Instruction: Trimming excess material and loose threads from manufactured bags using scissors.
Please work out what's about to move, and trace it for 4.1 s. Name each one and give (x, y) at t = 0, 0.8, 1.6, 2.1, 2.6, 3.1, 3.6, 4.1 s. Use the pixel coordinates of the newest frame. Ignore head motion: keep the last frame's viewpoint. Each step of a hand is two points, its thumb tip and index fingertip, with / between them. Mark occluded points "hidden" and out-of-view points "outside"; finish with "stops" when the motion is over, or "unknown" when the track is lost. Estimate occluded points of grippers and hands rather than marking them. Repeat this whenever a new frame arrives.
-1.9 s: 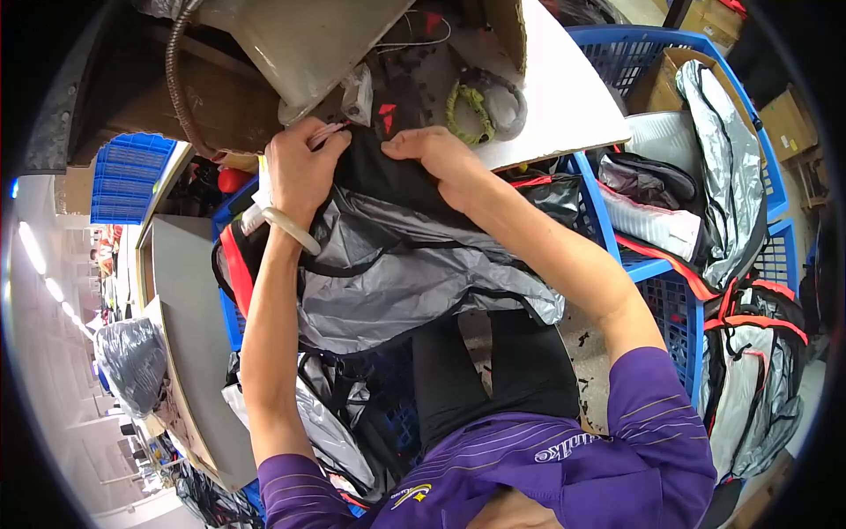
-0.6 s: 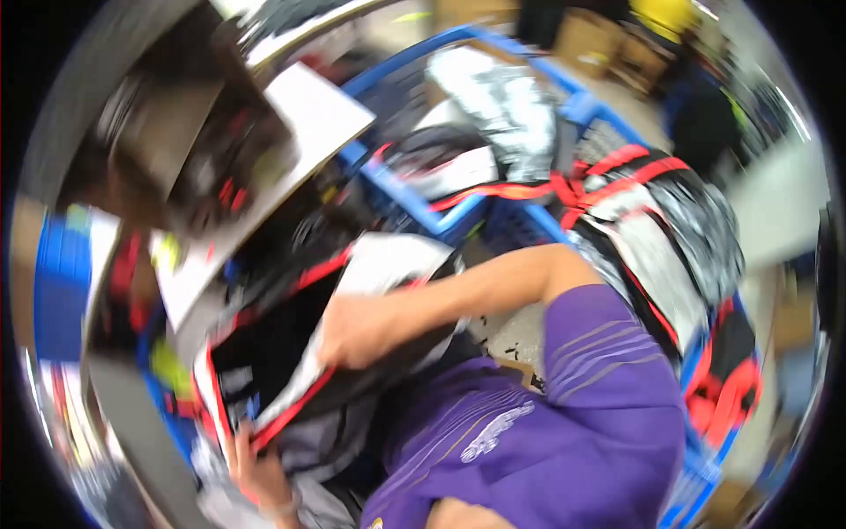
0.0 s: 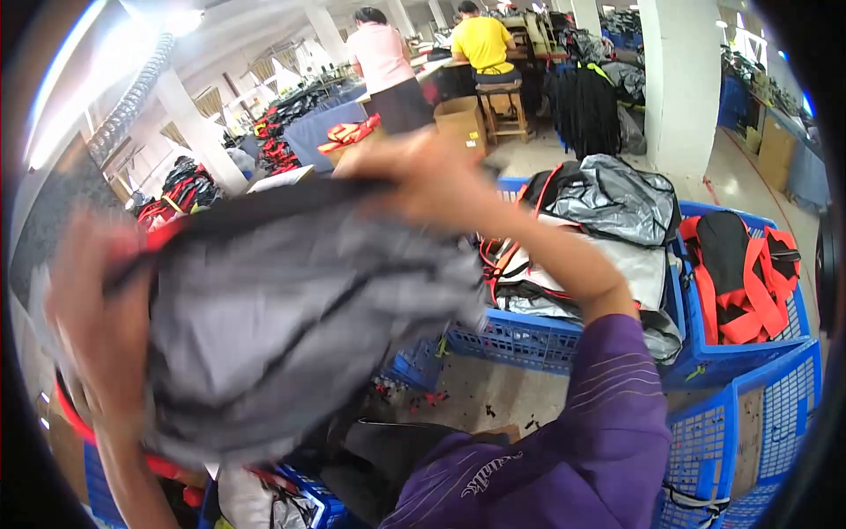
black and silver bag with red trim: (291, 317) (503, 280) stops
black and silver Rossignol bag with red trim: hidden (245, 519) (250, 522) outside outside (291, 501) (290, 504) (302, 513)
left hand: (132, 260)/(121, 242) outside outside outside outside outside/(335, 520) (304, 514)/(303, 514) outside
right hand: (369, 211)/(344, 174) (408, 390)/(398, 383) (238, 489)/(244, 483) outside (291, 528)/outside (406, 411)/(374, 399) (341, 467)/(335, 458) (348, 455)/(356, 449)

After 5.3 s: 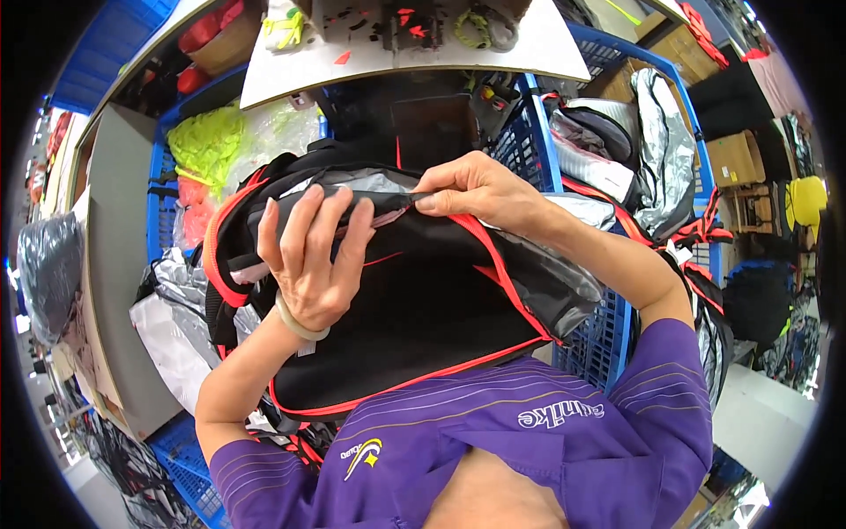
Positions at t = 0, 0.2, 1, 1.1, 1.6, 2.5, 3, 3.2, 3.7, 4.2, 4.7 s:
black and silver Rossignol bag with red trim: (397, 278) (402, 278) (396, 271) (395, 270) (393, 274) (388, 211) (341, 123) (395, 219) (359, 262) (365, 256) (357, 215)
left hand: (362, 232)/(360, 204) (375, 215)/(379, 181) (381, 191)/(371, 191) (380, 191)/(370, 191) (381, 174)/(379, 173) (324, 202)/(310, 195) (328, 238)/(327, 228) (340, 402)/(337, 397) (293, 246)/(287, 236) (296, 208)/(296, 203) (334, 162)/(324, 154)
right hand: (421, 209)/(417, 214) (431, 205)/(432, 215) (426, 218)/(411, 180) (425, 219)/(410, 182) (435, 229)/(421, 192) (442, 267)/(459, 246) (447, 237)/(453, 161) outside (357, 232)/(361, 228) (411, 240)/(414, 223) (351, 173)/(361, 152)

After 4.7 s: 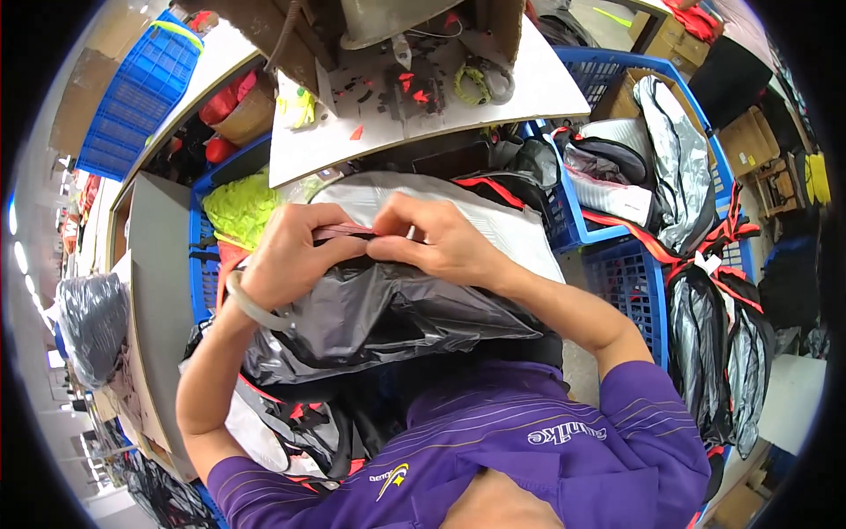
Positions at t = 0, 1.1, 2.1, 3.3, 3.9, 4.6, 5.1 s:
black and silver Rossignol bag with red trim: (390, 284) (390, 198) (431, 234) hidden (690, 310) (690, 310) hidden
white-paneled bag with red zipper: (291, 423) (291, 423) (291, 423) (291, 423) (291, 423) (275, 394) (298, 409)
left hand: (360, 249)/(351, 240) (384, 84)/(371, 84) (325, 206)/(312, 214) unknown
right hand: (376, 257)/(383, 234) (405, 119)/(417, 118) (443, 208)/(443, 180) unknown

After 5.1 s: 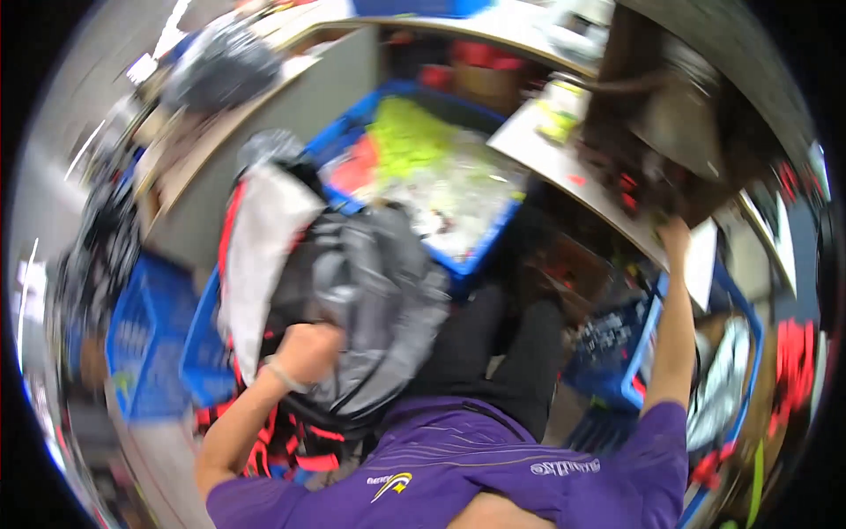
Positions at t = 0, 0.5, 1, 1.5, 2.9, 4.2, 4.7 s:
white-paneled bag with red zipper: (337, 298) (350, 340) (341, 334) (337, 350) (442, 301) (369, 294) (366, 301)
scissors with green-wrapped handle: (664, 218) (573, 275) (406, 254) (538, 292) (545, 194) (460, 191) (454, 189)
left hand: (333, 348)/(330, 347) (445, 422)/(446, 417) (324, 323)/(321, 305) (306, 280)/(306, 270) (389, 229)/(381, 246) (370, 243)/(369, 202) (370, 245)/(369, 203)
right hand: (659, 226)/(667, 226) (557, 274)/(568, 263) (394, 266)/(414, 253) (493, 288)/(518, 285) (545, 219)/(552, 170) (477, 232)/(487, 178) (474, 229)/(479, 172)

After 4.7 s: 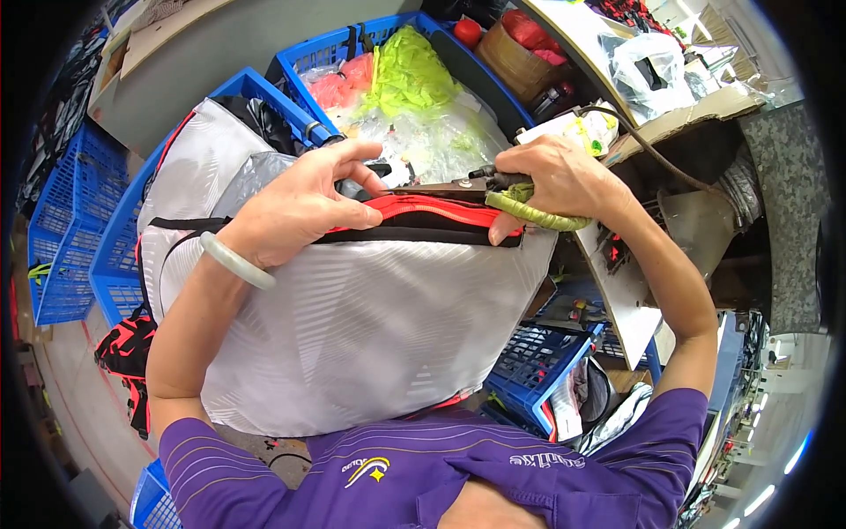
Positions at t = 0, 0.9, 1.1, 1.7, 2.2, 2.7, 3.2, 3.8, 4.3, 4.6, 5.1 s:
white-paneled bag with red zipper: (364, 311) (304, 339) (290, 335) (292, 326) (300, 319) (297, 318) (290, 319) (324, 247) (321, 247) (339, 267) (326, 256)
scissors with green-wrapped handle: (494, 189) (247, 183) (225, 182) (268, 140) (350, 181) (344, 182) (317, 186) (508, 250) (466, 198) (467, 209) (461, 205)
left hand: (374, 219)/(383, 156) (236, 233)/(236, 231) (221, 235)/(212, 210) (225, 228)/(234, 227) (221, 232)/(224, 234) (220, 234)/(223, 235) (216, 233)/(222, 234) (222, 134)/(220, 128) (321, 248)/(316, 230) (286, 268)/(286, 258) (287, 269)/(285, 259)
right hand: (496, 245)/(521, 179) (256, 218)/(265, 176) (230, 211)/(236, 177) (242, 197)/(276, 142) (348, 235)/(382, 168) (338, 239)/(379, 176) (315, 241)/(355, 172) (481, 252)/(497, 239) (429, 212)/(453, 200) (436, 238)/(465, 219) (466, 233)/(476, 180)

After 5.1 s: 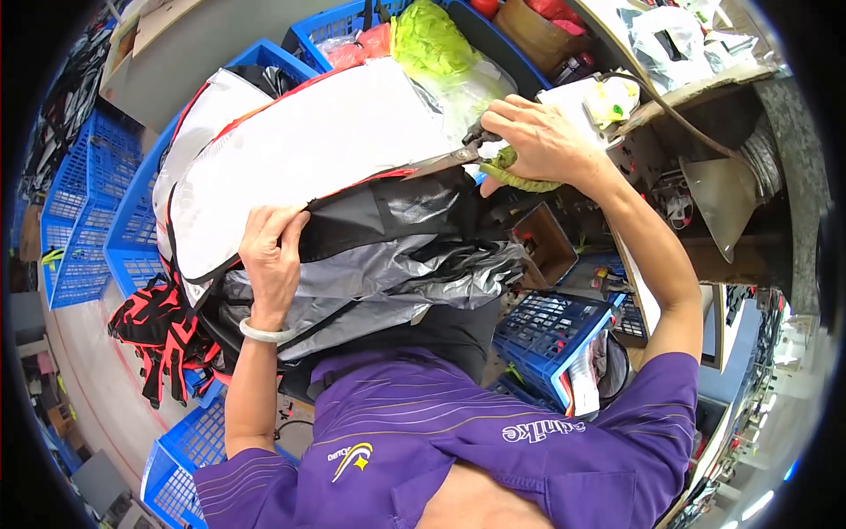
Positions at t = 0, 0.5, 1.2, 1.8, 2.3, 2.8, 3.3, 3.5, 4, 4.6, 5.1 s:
white-paneled bag with red zipper: (344, 205) (330, 202) (318, 210) (313, 218) (309, 225) (302, 228) (276, 268) (277, 262) (272, 272) (258, 265) (253, 266)
scissors with green-wrapped handle: (482, 155) (472, 152) (451, 163) (402, 177) (410, 151) (336, 175) (253, 204) (248, 222) (209, 236) (289, 223) (281, 228)
left hand: (304, 218)/(301, 208) (309, 221)/(304, 217) (319, 232)/(308, 236) (320, 238)/(308, 241) (275, 261)/(267, 252) (246, 259)/(238, 254) (244, 297)/(238, 284) (241, 293)/(231, 287) (225, 298)/(221, 303) (229, 296)/(222, 312) (231, 299)/(223, 311)
right hand: (488, 184)/(498, 130) (476, 190)/(492, 138) (457, 207)/(475, 159) (416, 215)/(421, 159) (410, 188)/(428, 149) (342, 195)/(336, 161) (259, 257)/(257, 227) (249, 259)/(261, 247) (218, 270)/(225, 230) (307, 257)/(298, 201) (300, 261)/(295, 207)

